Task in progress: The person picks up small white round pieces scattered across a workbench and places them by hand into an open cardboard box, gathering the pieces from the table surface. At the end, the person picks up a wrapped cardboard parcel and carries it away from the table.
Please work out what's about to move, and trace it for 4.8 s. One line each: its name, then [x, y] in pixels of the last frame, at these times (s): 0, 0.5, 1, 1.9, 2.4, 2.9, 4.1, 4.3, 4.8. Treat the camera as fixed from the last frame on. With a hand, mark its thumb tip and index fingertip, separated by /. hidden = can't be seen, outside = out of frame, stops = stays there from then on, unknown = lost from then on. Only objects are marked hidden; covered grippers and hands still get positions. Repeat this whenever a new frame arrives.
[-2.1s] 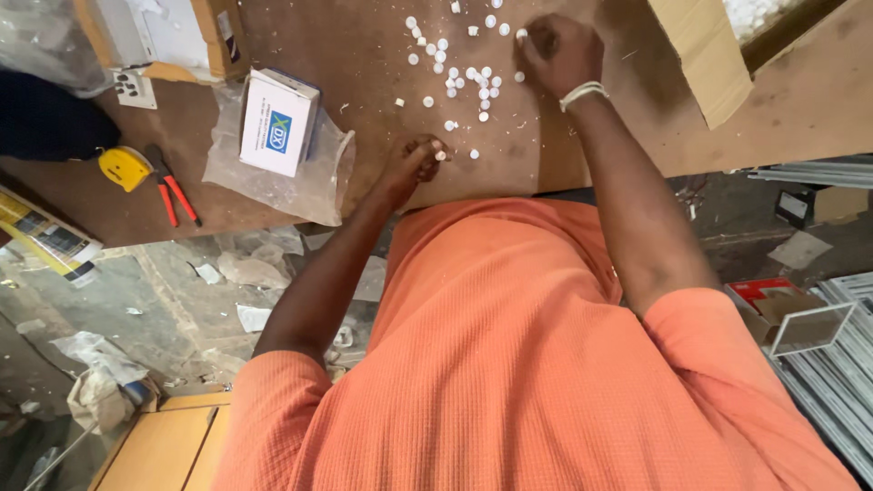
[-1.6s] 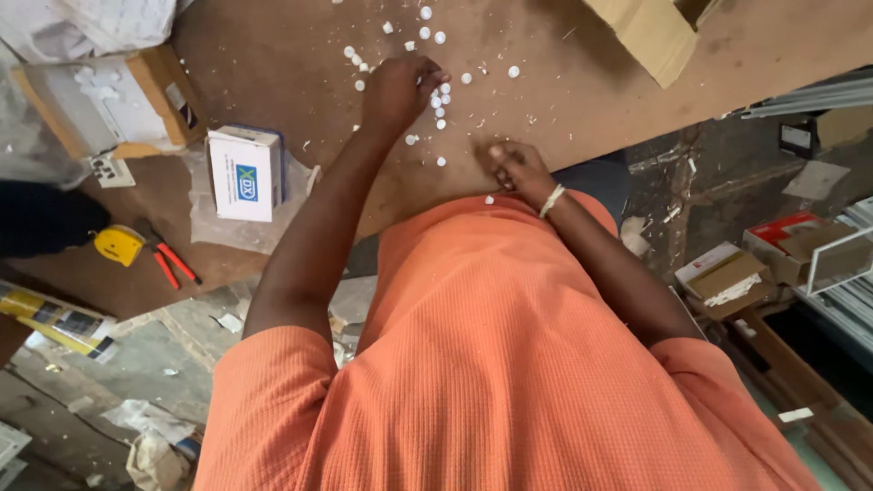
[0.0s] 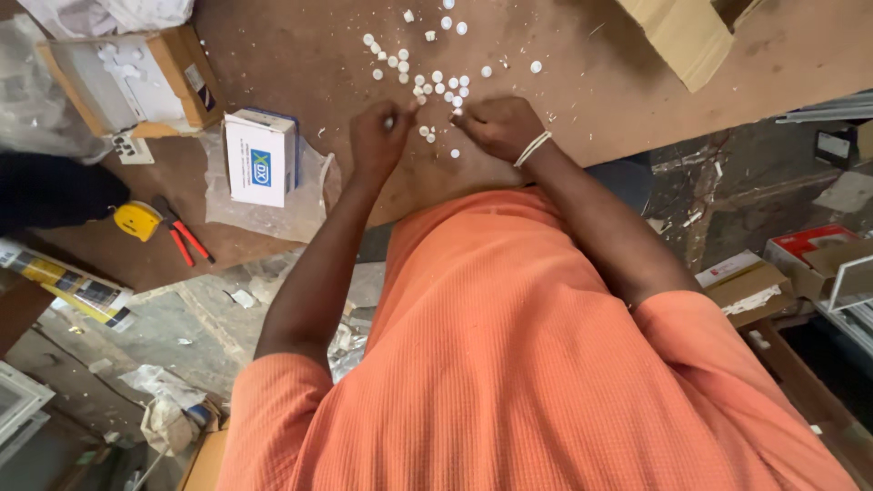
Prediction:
left hand: [415, 107]/[406, 121] [419, 132]/[414, 152] [414, 140]/[413, 161] [392, 119]/[369, 104] [357, 41]/[343, 33] [359, 3]/[342, 8] [437, 23]/[433, 20] [425, 42]/[430, 38] [400, 95]/[397, 85]
right hand: [462, 123]/[461, 119] [412, 41]/[431, 34] outside [479, 24]/[482, 4] [486, 68]/[497, 62] [520, 94]/[521, 117] [534, 141]/[532, 159] [493, 71]/[499, 89] [412, 17]/[411, 9]

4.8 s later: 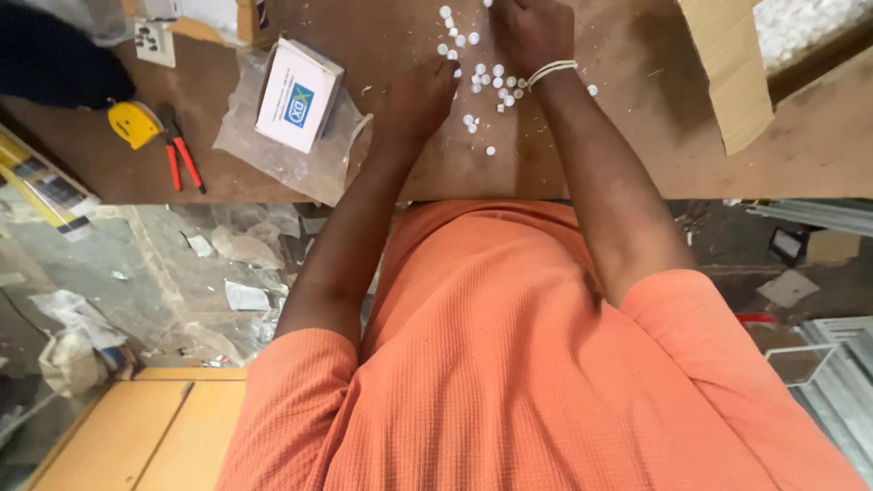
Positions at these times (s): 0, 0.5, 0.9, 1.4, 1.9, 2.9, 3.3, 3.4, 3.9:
handful of white round pieces: hidden [409, 110] [405, 122] [421, 113] hidden hidden [767, 88] [811, 70] hidden
left hand: [453, 80]/[453, 70] [399, 92]/[408, 97] [379, 103]/[404, 99] [411, 75]/[435, 78] [478, 88]/[475, 119] [599, 199]/[621, 178] [508, 185]/[519, 160] [494, 181]/[502, 158] [490, 157]/[496, 139]
right hand: [491, 8]/[493, 0] [483, 12]/outside [479, 15]/outside [462, 28]/[473, 16] [468, 137]/[468, 118] [598, 107]/[575, 91] [830, 93]/[806, 47] outside/[840, 32] outside

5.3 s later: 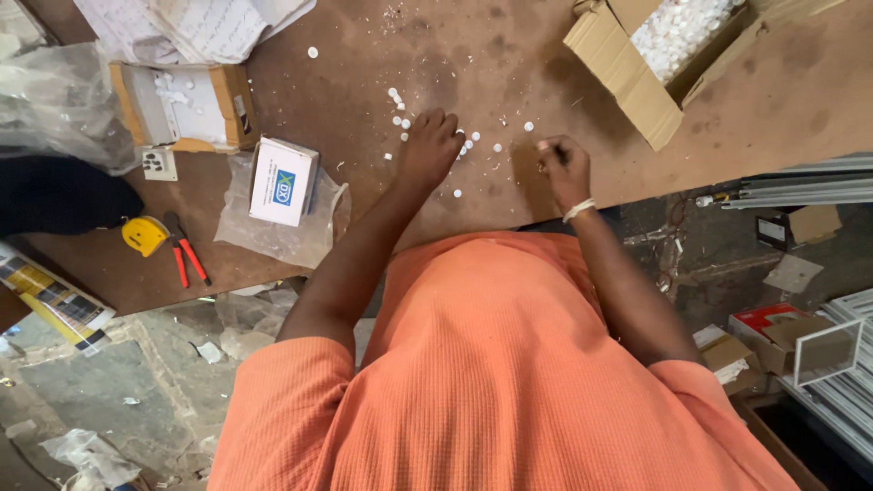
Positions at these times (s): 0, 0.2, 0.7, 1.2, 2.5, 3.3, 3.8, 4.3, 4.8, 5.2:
handful of white round pieces: hidden hidden [532, 158] [513, 145] hidden [495, 146] [502, 127] [509, 109] [481, 125] [450, 107]
handful of white round pieces: hidden hidden [427, 165] hidden hidden hidden [376, 165] [377, 171] [379, 177] hidden
left hand: [452, 147]/[454, 144] [449, 155]/[448, 152] [433, 164]/[433, 157] [463, 165]/[461, 158] [434, 132]/[435, 120] [433, 140]/[427, 137] [374, 146]/[386, 162] [428, 153]/[426, 145] [374, 146]/[386, 171] [422, 158]/[410, 150]
right hand: [540, 142]/[539, 144] [498, 147]/[494, 132] [519, 134]/[514, 135] [493, 138]/[493, 136] [451, 134]/[456, 127] [483, 117]/[479, 129] [437, 148]/[438, 138] [476, 98]/[482, 102] [470, 110]/[465, 116] [424, 109]/[424, 98]

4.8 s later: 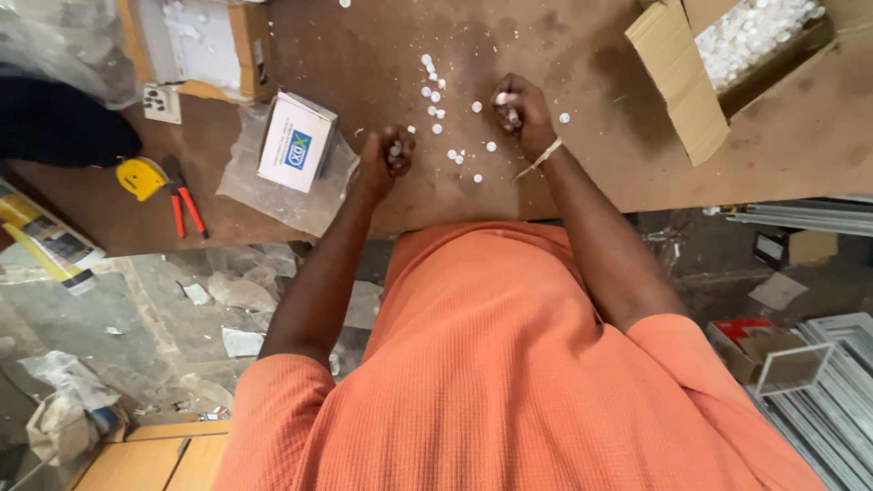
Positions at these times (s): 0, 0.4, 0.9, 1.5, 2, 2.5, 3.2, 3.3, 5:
handful of white round pieces: [510, 112] [481, 86] [490, 93] [480, 103] [489, 120] [497, 136] [514, 217] hidden [610, 150]
handful of white round pieces: [396, 151] hidden hidden hidden hidden [428, 97] hidden hidden hidden
left hand: [395, 117]/[403, 145] [443, 136]/[431, 126] [427, 140]/[420, 130] [423, 84]/[423, 76] [442, 83]/[426, 86] [453, 99]/[446, 93] [525, 235]/[526, 215] [522, 228]/[524, 210] [464, 186]/[453, 178]
right hand: [502, 94]/[495, 100] [453, 85]/[454, 72] [460, 91]/[464, 83] [462, 103]/[468, 92] [455, 128]/[460, 122] [490, 131]/[483, 138] [505, 181]/[489, 183] [500, 186]/[486, 186] [626, 106]/[612, 142]

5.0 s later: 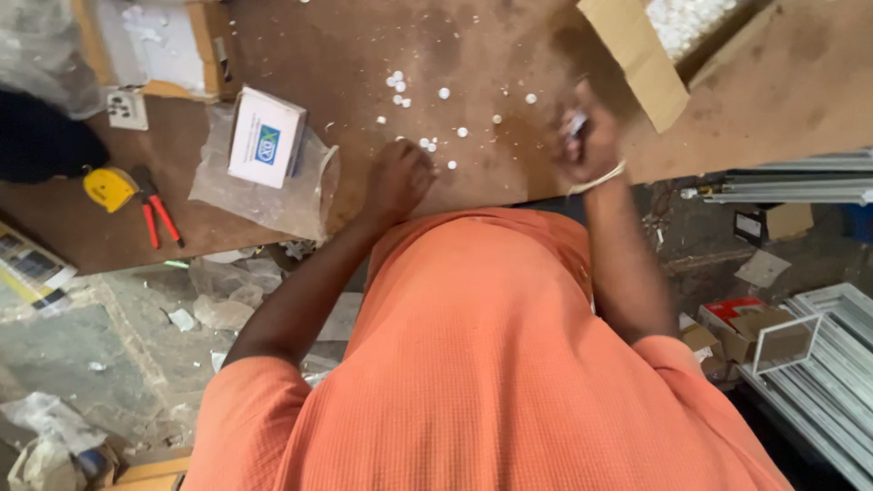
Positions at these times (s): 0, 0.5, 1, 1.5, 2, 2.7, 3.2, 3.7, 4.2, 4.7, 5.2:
small white round piece: [452, 165] [452, 165] [452, 165] [452, 165] [452, 165] [465, 174] [434, 184] [430, 165] hidden hidden hidden
handful of white round pieces: hidden hidden hidden hidden hidden hidden hidden [486, 154] [487, 164] [488, 175] [478, 188]
left hand: [437, 173]/[425, 166] [416, 157]/[408, 146] [392, 161]/[368, 107] [395, 150]/[400, 121] [418, 157]/[424, 141] [465, 180]/[464, 165] [438, 189]/[437, 178] [437, 166]/[428, 159] [612, 69]/[589, 41] [444, 101]/[448, 87] [451, 139]/[457, 126]

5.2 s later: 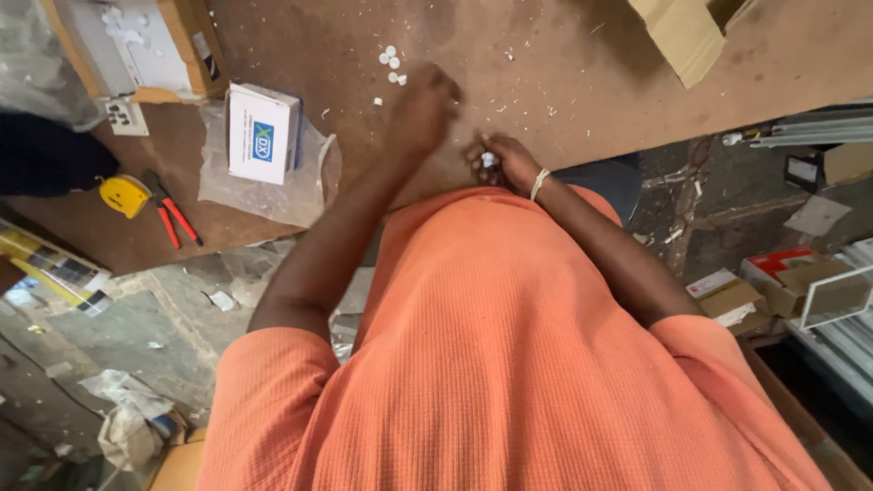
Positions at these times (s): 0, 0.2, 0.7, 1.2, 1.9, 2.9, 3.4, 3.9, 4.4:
small white round piece: hidden [425, 119] [425, 119] [425, 119] [425, 119] [427, 119] [450, 123] [476, 102] hidden
handful of white round pieces: [488, 160] [481, 157] [481, 162] [481, 166] [490, 162] [489, 152] [494, 146] [507, 148] hidden
left hand: [455, 109]/[460, 95] [405, 88]/[401, 77] [499, 166]/[489, 151] [403, 65]/[391, 48] [494, 182]/[496, 148] [418, 130]/[424, 117] [450, 129]/[453, 115] [482, 99]/[485, 86] outside
right hand: [477, 129]/[466, 151] [466, 129]/[459, 157] [470, 151]/[462, 150] [453, 137]/[464, 168] [482, 128]/[467, 137] [468, 124]/[466, 150] [477, 117]/[477, 141] [483, 113]/[473, 134] [499, 125]/[495, 137]

